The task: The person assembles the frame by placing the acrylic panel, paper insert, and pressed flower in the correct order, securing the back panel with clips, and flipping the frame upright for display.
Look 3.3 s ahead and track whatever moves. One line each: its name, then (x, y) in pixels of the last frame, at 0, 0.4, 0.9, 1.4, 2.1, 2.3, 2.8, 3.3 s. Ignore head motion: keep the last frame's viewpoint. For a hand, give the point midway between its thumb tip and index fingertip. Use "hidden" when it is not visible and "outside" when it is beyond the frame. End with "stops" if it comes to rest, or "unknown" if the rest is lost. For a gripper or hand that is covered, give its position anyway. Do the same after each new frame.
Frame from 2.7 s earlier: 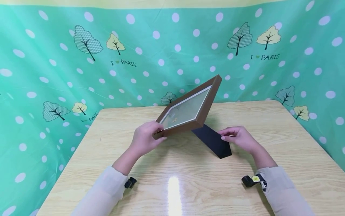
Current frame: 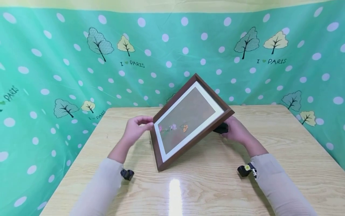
left hand: (151, 122) (145, 117) (147, 121) (146, 123) (141, 132) (141, 135) (143, 147) (150, 156)
right hand: (219, 128) (220, 127) (234, 112) (230, 107) (228, 98) (228, 95) (228, 90) (227, 90)

